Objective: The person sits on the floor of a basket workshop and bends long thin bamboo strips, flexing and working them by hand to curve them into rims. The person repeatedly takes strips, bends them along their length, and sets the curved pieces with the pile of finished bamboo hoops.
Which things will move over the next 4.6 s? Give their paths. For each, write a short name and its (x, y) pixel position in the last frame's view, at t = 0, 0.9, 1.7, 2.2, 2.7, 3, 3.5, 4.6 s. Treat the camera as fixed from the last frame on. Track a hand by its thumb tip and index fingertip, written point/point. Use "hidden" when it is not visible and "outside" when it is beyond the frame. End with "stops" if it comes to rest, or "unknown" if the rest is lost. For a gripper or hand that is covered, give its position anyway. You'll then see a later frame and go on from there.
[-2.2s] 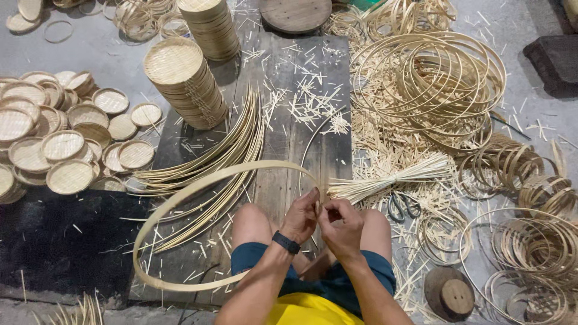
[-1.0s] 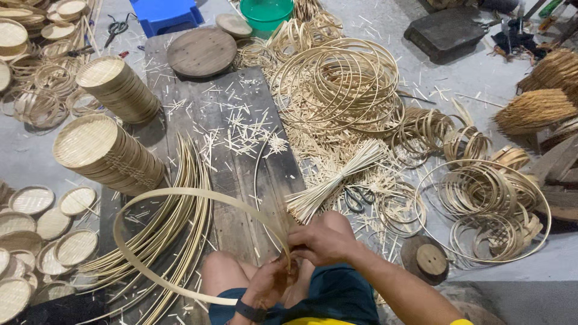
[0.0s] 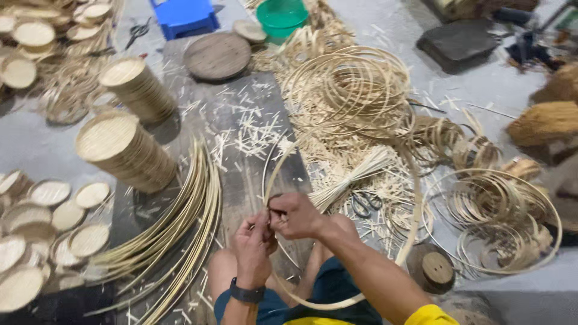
large bamboo hoop: (343, 221) (319, 230) (331, 244) (320, 251) (324, 250) (320, 239) (280, 192) (346, 234)
left hand: (261, 213)/(264, 221) (250, 219)/(251, 228) (253, 201)/(272, 220) (232, 196)/(249, 226) (241, 217)/(243, 232) (239, 221)/(242, 234) (195, 219)/(204, 224) (266, 197)/(279, 205)
right hand: (273, 215)/(281, 215) (276, 259)/(274, 254) (270, 226)/(281, 203) (256, 221)/(268, 209) (280, 191)/(307, 190) (296, 176)/(321, 179) (362, 155)/(350, 167) (317, 178)/(337, 165)

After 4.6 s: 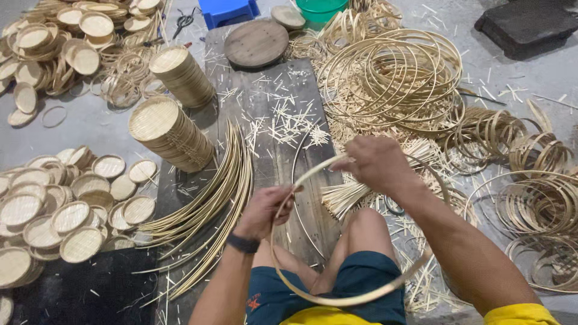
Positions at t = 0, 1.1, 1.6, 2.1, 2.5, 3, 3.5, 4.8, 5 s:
large bamboo hoop: (359, 229) (339, 232) (322, 171) (323, 227) (327, 226) (322, 175) (324, 195) (344, 195) (345, 196)
left hand: (283, 186)/(296, 194) (261, 180)/(264, 198) (229, 172)/(238, 183) (246, 175)/(248, 191) (235, 170)/(236, 187) (227, 172)/(237, 180) (232, 163)/(233, 183) (252, 168)/(258, 182) (253, 164)/(252, 184)
right hand: (334, 171)/(357, 160) (340, 151)/(368, 165) (423, 153)/(398, 159) (381, 160)/(373, 148) (373, 171)/(360, 154) (420, 148)/(392, 150) (414, 155)/(397, 163) (437, 160)/(416, 168) (440, 157)/(429, 172)

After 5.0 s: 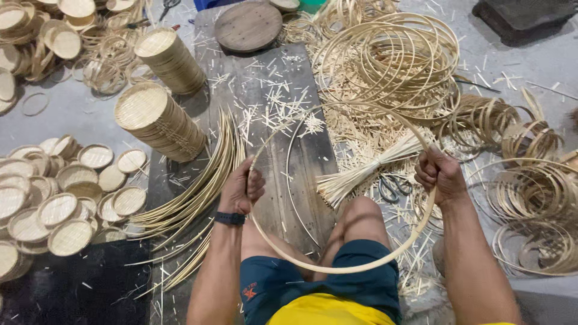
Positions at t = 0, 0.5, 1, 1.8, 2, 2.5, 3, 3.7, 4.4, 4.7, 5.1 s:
large bamboo hoop: (342, 186) (319, 170) (323, 188) (313, 219) (336, 147) (360, 69) stops
long flat bamboo strip: hidden hidden hidden hidden hidden hidden hidden (204, 220) (282, 178) (296, 194) (295, 188)
small bunch of bamboo strips: hidden hidden hidden hidden hidden (212, 234) (203, 219) (207, 221) (265, 205) (279, 210) (276, 207)
left hand: (250, 155)/(249, 175) (228, 161)/(237, 176) (238, 162)/(246, 175) (230, 183)/(242, 193) (215, 216)/(227, 216) (205, 245)/(210, 245) (201, 233)/(187, 222) (201, 230)/(205, 226) (271, 221)/(268, 209) (289, 233)/(286, 222) (290, 239)/(285, 230)
right hand: (436, 146)/(424, 160) (420, 155)/(396, 160) (413, 163)/(393, 163) (388, 190)/(381, 188) (417, 174)/(409, 176) (366, 217)/(362, 217) (323, 212)/(324, 211) (284, 240)/(283, 237) (295, 241)/(291, 243) (304, 246)/(300, 247) (301, 230)/(299, 222)

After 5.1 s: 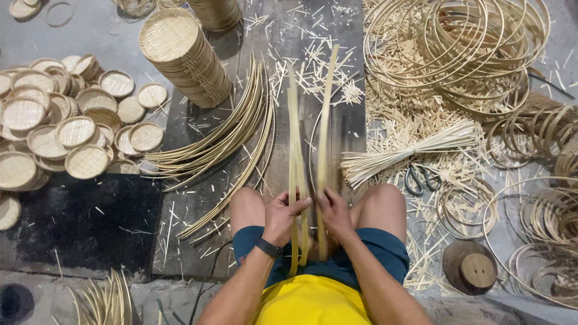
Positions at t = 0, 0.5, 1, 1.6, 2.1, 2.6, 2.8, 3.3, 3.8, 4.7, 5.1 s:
long flat bamboo strip: (322, 152) (334, 121) (379, 136) (373, 146) (368, 149) (352, 129) (351, 132) (376, 118) (555, 96) outside outside
long flat bamboo strip: hidden hidden (298, 110) (298, 110) (305, 130) (337, 128) (332, 134) (303, 142) (318, 204) (377, 232) (385, 224)
small bunch of bamboo strips: (296, 167) (267, 152) (268, 141) stops
left hand: (307, 200)/(303, 192) (278, 164)/(276, 157) (323, 169)/(310, 171) (293, 157)/(287, 154) (303, 158)/(307, 155) (319, 196)/(326, 190) (317, 203)/(323, 193) (289, 44)/(301, 38) (359, 167)/(373, 149) (412, 207)/(428, 193) (410, 201)/(418, 195)
right hand: (320, 195)/(319, 186) (341, 204)/(334, 204) (369, 215)/(360, 217) (371, 221)/(363, 223) (352, 200)/(347, 193) (330, 202)/(326, 190) (329, 207)/(325, 196) (343, 208)/(338, 197) (423, 168)/(427, 152) (485, 184)/(495, 165) (477, 178)/(487, 158)

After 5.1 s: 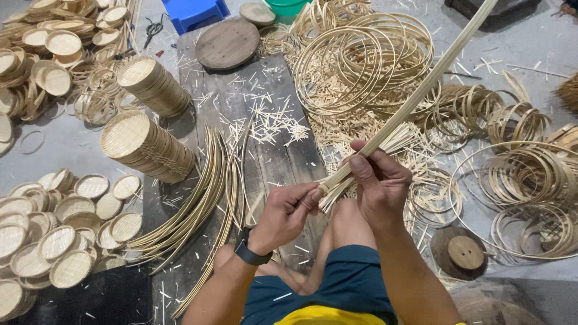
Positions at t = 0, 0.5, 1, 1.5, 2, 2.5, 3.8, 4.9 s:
long flat bamboo strip: (423, 90) (249, 120) (246, 145) (262, 149) (274, 157) (301, 177) (342, 187) (343, 174)
long flat bamboo strip: (257, 203) (153, 218) (147, 275) (171, 281) (174, 304) (181, 309) (207, 296) (197, 300)
thin bamboo binding strip: hidden hidden hidden (257, 206) (248, 233) (256, 228) (284, 179) (282, 175)
left hand: (320, 192)/(327, 186) (199, 211)/(200, 199) (201, 233)/(200, 227) (230, 218)/(234, 216) (237, 234)/(240, 241) (254, 244)/(257, 240) (286, 245)/(287, 248) (285, 240)/(289, 243)
right hand: (353, 159)/(355, 143) (318, 170)/(319, 170) (303, 172)/(300, 169) (268, 205)/(266, 201) (255, 229)/(255, 229) (253, 215)/(253, 216) (270, 198)/(270, 202) (271, 192)/(271, 203)

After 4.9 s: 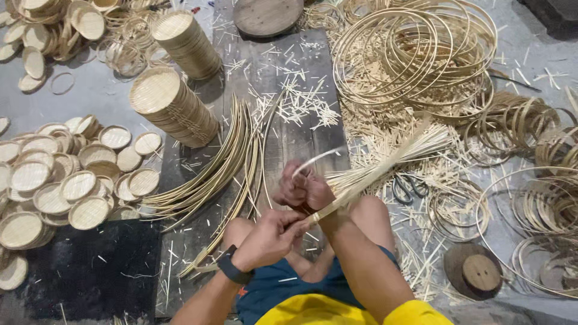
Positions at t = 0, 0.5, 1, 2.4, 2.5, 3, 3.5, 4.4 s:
long flat bamboo strip: (379, 170) (356, 165) (368, 174) (364, 154) (342, 151) (353, 125) outside (99, 263)
long flat bamboo strip: (212, 266) (199, 246) (207, 262) (205, 240) (195, 239) (209, 227) (314, 141) (410, 189)
thin bamboo binding strip: (313, 160) (265, 181) (323, 163) (304, 199) (296, 194) (324, 161) (172, 72) (284, 147)
left hand: (306, 225)/(310, 229) (294, 211)/(301, 203) (303, 220)/(307, 219) (292, 208)/(296, 199) (288, 202)/(292, 194) (289, 184)/(284, 168) (157, 136)/(157, 129) (260, 210)/(257, 203)
right hand: (299, 175)/(296, 186) (298, 201)/(295, 197) (312, 165)/(311, 182) (302, 202)/(292, 199) (300, 208)/(299, 204) (313, 185)/(306, 188) (252, 181)/(250, 161) (274, 189)/(277, 186)

